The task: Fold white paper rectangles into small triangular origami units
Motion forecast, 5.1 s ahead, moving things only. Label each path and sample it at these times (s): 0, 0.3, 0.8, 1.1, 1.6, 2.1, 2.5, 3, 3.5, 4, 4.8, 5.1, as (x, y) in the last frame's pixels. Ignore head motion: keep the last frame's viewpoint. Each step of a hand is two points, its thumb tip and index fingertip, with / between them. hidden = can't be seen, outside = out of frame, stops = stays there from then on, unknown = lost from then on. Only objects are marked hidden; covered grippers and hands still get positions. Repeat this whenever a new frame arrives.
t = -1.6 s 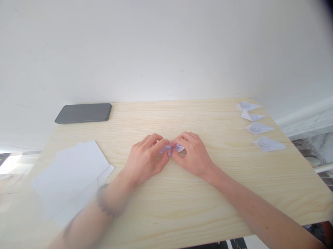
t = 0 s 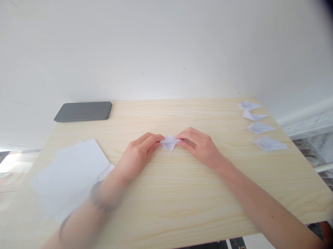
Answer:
folded white origami unit: (170, 143) (170, 144) (169, 145) (169, 143) (170, 144) (172, 142) (169, 145) (171, 141) (170, 142) (181, 135) (252, 159) (275, 160)
left hand: (157, 146)/(164, 141) (161, 147)/(164, 143) (160, 148)/(165, 147) (161, 148)/(165, 145) (161, 148)/(166, 145) (160, 146)/(165, 141) (160, 146)/(163, 146) (161, 145)/(160, 141) (160, 145)/(162, 140) (169, 152)/(167, 132) (180, 166)/(181, 148) (183, 168)/(185, 152)
right hand: (181, 143)/(177, 142) (180, 144)/(177, 144) (177, 146)/(172, 147) (178, 146)/(174, 146) (178, 147)/(170, 146) (183, 143)/(180, 138) (180, 145)/(175, 144) (182, 137)/(181, 135) (180, 141)/(178, 141) (192, 134)/(190, 133) (271, 162)/(262, 156) (295, 163)/(289, 158)

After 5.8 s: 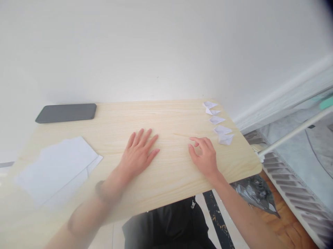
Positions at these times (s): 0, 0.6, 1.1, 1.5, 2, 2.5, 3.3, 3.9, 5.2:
white paper sheet: (63, 167) (65, 160) (52, 158) (117, 132) (142, 130) (147, 126) (152, 137) (147, 136) (147, 137)
left hand: (158, 152)/(159, 137) (91, 165)/(86, 151) (70, 160)/(74, 158) (127, 148)/(135, 140) (139, 129)/(127, 118) (137, 126)/(120, 107) (136, 129)/(145, 127) (141, 128)/(143, 130) (143, 130)/(142, 131)
right hand: (192, 146)/(190, 140) (151, 138)/(148, 131) (151, 138)/(149, 131) (156, 134)/(155, 127) (156, 129)/(158, 119) (158, 125)/(159, 126) (161, 132)/(151, 131) (156, 128)/(153, 129) (155, 129)/(152, 132)

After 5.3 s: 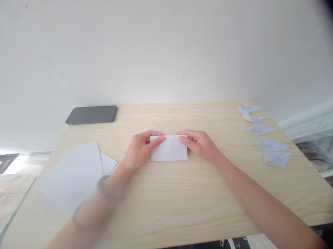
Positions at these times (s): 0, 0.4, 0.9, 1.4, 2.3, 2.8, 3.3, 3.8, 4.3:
white paper sheet: (170, 148) (169, 148) (169, 148) (172, 156) (165, 147) (169, 155) (180, 152) (173, 160) (189, 146)
left hand: (164, 138)/(163, 137) (164, 138)/(163, 137) (164, 138)/(163, 139) (169, 144)/(168, 145) (160, 136)/(157, 138) (169, 144)/(167, 140) (165, 145)/(165, 147) (169, 146)/(170, 148) (162, 143)/(163, 148)
right hand: (180, 138)/(175, 140) (180, 139)/(175, 140) (180, 139)/(174, 141) (175, 144)/(173, 146) (186, 135)/(183, 138) (177, 146)/(175, 149) (185, 139)/(183, 142) (178, 148)/(176, 150) (191, 136)/(191, 140)

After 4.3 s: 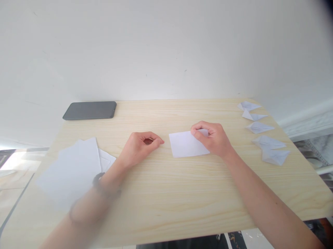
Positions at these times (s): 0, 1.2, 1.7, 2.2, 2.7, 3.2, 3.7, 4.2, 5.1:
white paper sheet: (189, 143) (177, 151) (170, 153) (174, 154) (175, 150) (170, 143) (167, 144) (168, 144) (170, 143)
left hand: (162, 140)/(162, 145) (165, 140)/(168, 143) (167, 141)/(166, 147) (165, 144)/(165, 149) (166, 144)/(169, 138) (164, 143)/(165, 137) (161, 142)/(165, 132) (162, 142)/(166, 133) (170, 140)/(166, 136)
right hand: (191, 134)/(191, 137) (182, 140)/(181, 143) (187, 140)/(188, 145) (181, 139)/(181, 145) (182, 136)/(183, 141) (182, 136)/(174, 132) (181, 140)/(170, 136) (182, 140)/(170, 137) (183, 139)/(172, 138)

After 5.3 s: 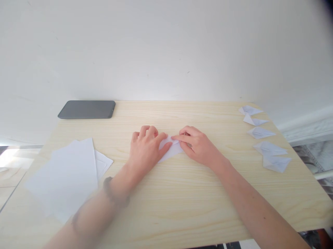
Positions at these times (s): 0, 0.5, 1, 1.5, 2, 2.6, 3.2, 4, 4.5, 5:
white paper sheet: (169, 147) (170, 146) (169, 156) (180, 155) (168, 159) (169, 161) (174, 159) (174, 159) (171, 137) (173, 131)
left hand: (170, 143)/(166, 139) (168, 143)/(167, 134) (167, 144)/(169, 145) (166, 145)/(168, 147) (168, 145)/(169, 150) (167, 147)/(168, 151) (167, 146)/(169, 146) (166, 151)/(172, 153) (161, 143)/(166, 141) (165, 148)/(172, 139)
right hand: (182, 142)/(172, 141) (186, 140)/(179, 140) (175, 145)/(173, 147) (185, 143)/(185, 147) (184, 148)/(184, 153) (183, 149)/(187, 155) (186, 147)/(191, 154) (184, 144)/(183, 145) (176, 151)/(171, 147) (182, 136)/(180, 140)

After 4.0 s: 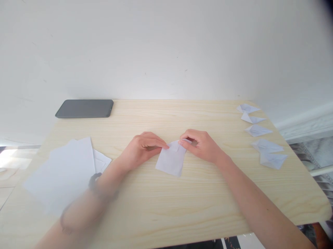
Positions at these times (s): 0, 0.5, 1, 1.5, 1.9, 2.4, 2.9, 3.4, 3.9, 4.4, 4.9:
white paper sheet: (172, 157) (169, 135) (171, 129) (170, 130) (171, 130) (167, 129) (168, 130) (170, 130) stops
left hand: (164, 149)/(170, 151) (159, 141)/(164, 139) (163, 146)/(170, 137) (165, 148)/(169, 139) (166, 149)/(170, 138) (164, 143)/(164, 144) (161, 145)/(169, 141) (162, 147)/(172, 141) stops
right hand: (182, 142)/(181, 143) (174, 149)/(169, 146) (179, 134)/(178, 138) (180, 136)/(179, 138) (183, 138)/(181, 141) (180, 137)/(178, 140) (178, 134)/(181, 138) (181, 133)/(183, 139) (182, 133)/(182, 138) (182, 132)/(182, 137) (179, 140)/(176, 127)

